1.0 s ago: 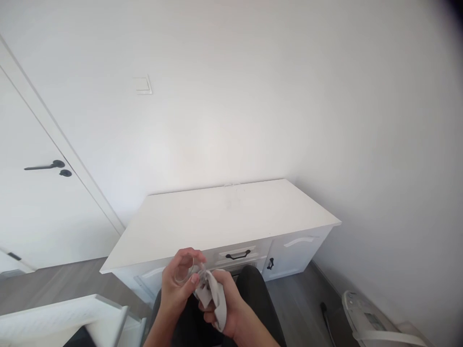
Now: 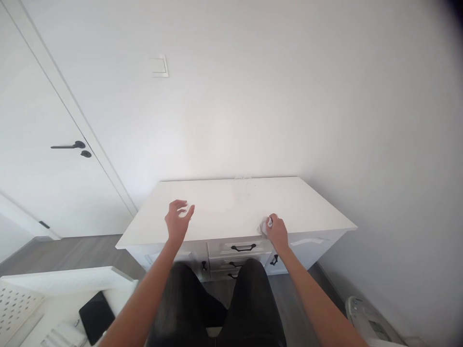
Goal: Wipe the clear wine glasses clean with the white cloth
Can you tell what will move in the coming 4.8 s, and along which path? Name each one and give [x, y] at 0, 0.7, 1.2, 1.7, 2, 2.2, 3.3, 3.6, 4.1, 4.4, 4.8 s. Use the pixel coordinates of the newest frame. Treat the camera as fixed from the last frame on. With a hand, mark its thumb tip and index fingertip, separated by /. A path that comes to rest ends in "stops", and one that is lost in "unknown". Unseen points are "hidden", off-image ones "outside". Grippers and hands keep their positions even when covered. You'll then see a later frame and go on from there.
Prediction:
clear wine glass: [182, 212] [187, 191] [182, 195] stops
pair of clear wine glasses: [241, 191] [241, 191] [241, 191] [241, 191] [242, 188] [242, 188] [180, 210] [178, 210] [173, 209] stops
left hand: [192, 206]/[183, 203] [194, 186]/[186, 184] [189, 184]/[175, 178] [235, 204]/[232, 197] [240, 202]/[240, 197] [240, 201]/[240, 197] [182, 222]/[189, 213] unknown

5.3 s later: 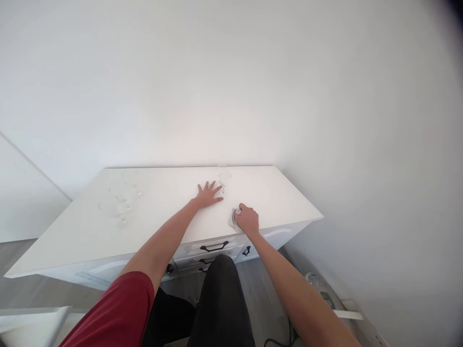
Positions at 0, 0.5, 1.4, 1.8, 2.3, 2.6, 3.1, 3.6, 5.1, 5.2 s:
white cloth: [234, 218] [235, 220] [234, 220] [234, 220] [233, 221] [235, 221] [232, 220] [235, 220] [224, 224] [220, 218]
clear wine glass: [224, 182] [217, 189] [155, 197] [151, 197] [147, 200] [150, 197] [185, 214] [187, 218] [185, 215] [184, 215]
clear wine glass: [221, 175] [215, 183] [158, 190] [159, 189] [162, 193] stops
left hand: [223, 198]/[221, 187] [212, 201]/[215, 197] [153, 211]/[162, 203] [146, 213]/[155, 201] [161, 208]/[148, 201] [159, 203]/[155, 202] [179, 216]/[183, 215] [182, 215]/[183, 215] [180, 214]/[181, 214] [179, 214]/[180, 214]
right hand: [237, 211]/[239, 213] [238, 212]/[239, 214] [237, 212]/[238, 215] [237, 212]/[238, 215] [236, 212]/[238, 215] [236, 212]/[239, 215] [236, 212]/[238, 215] [239, 210]/[240, 214] [230, 201]/[230, 213] [233, 197]/[227, 205]

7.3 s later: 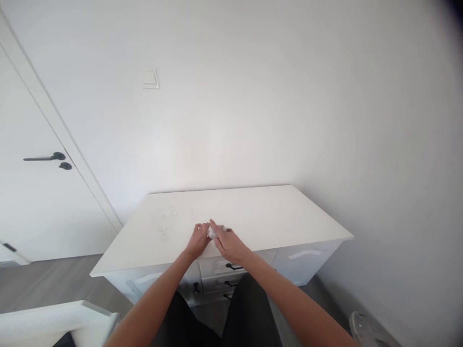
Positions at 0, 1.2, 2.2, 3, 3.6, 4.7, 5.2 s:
white cloth: [215, 232] [210, 224] [227, 215] [214, 228] [205, 230] [219, 237] [212, 221]
clear wine glass: [216, 232] [213, 227] [215, 222] [214, 230] [207, 230] [217, 229] [212, 222]
right hand: [215, 239]/[210, 221] [206, 228]/[200, 222] [231, 211]/[235, 208] [217, 230]/[208, 225] [220, 233]/[211, 240] [214, 229]/[216, 232] [218, 223]/[213, 206]

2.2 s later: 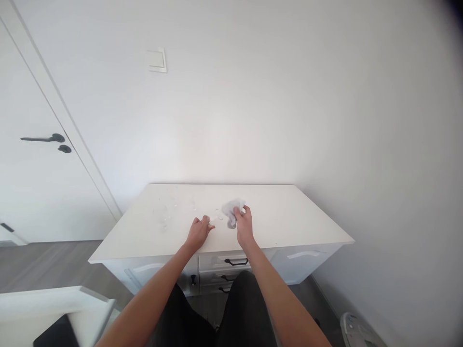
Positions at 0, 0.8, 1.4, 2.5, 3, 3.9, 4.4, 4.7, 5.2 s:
white cloth: [231, 211] [216, 223] [209, 225] [221, 233] [217, 216] [215, 215] [218, 215] [217, 240] [211, 264]
clear wine glass: [217, 217] [216, 225] [209, 224] [219, 224] [214, 217] [211, 213] [215, 212] [210, 224] [204, 243]
left hand: [213, 224]/[211, 224] [216, 229]/[214, 226] [214, 229]/[217, 227] [215, 227]/[212, 229] [209, 224]/[210, 225] [205, 225]/[210, 222] [212, 227]/[214, 231] [203, 216]/[214, 216] [209, 227]/[213, 236]
right hand: [236, 207]/[239, 204] [220, 225]/[211, 220] [223, 229]/[214, 236] [216, 224]/[218, 227] [223, 219]/[218, 201] [216, 209]/[209, 209] [219, 219]/[219, 214] [211, 233]/[209, 238] [207, 253]/[202, 254]

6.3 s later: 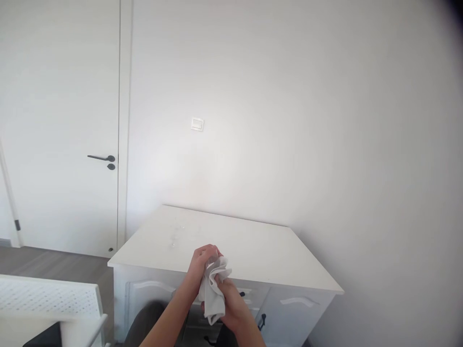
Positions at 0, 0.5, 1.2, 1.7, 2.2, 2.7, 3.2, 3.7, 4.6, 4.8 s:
white cloth: [215, 290] [230, 262] [233, 267] [241, 272] [213, 290] [212, 294] [206, 300] [213, 295] [219, 301] [223, 304]
clear wine glass: [212, 263] [209, 259] [214, 262] [206, 271] [204, 272] [208, 279] [204, 274] [214, 279] [214, 280] [217, 289]
left hand: [217, 247]/[219, 258] [204, 242]/[207, 247] [210, 249]/[212, 252] [211, 251]/[209, 257] [214, 257]/[212, 267] [213, 260]/[214, 270] [213, 259]/[214, 266] [225, 269]/[223, 274] [226, 272]/[224, 277] [224, 272]/[222, 278]
right hand: [215, 274]/[207, 278] [236, 259]/[234, 258] [229, 267]/[230, 271] [239, 268]/[239, 260] [209, 288]/[202, 288] [215, 281]/[201, 297] [206, 304]/[204, 294] [207, 300]/[208, 290] [215, 300]/[206, 295] [214, 305]/[206, 313]

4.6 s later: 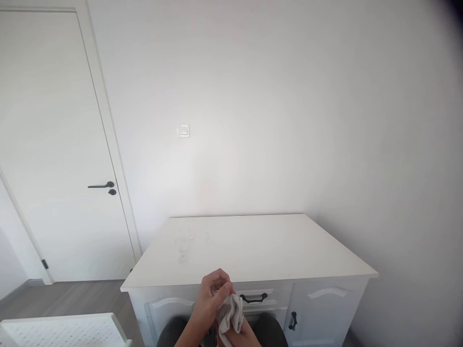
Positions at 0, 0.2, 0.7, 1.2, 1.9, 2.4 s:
white cloth: [231, 316] [235, 318] [236, 306] [240, 310] [257, 257] [260, 243]
clear wine glass: [221, 294] [224, 305] [217, 303] [220, 294] [260, 246] [260, 234]
left hand: [232, 283]/[231, 289] [229, 284]/[229, 290] [219, 296]/[222, 294] [222, 282]/[224, 281] [223, 275]/[227, 277] [222, 284]/[224, 298]
right hand: [224, 317]/[218, 309] [224, 322]/[220, 331] [237, 284]/[223, 303] [242, 308]/[236, 297] [254, 252]/[255, 259] [259, 240]/[260, 241]

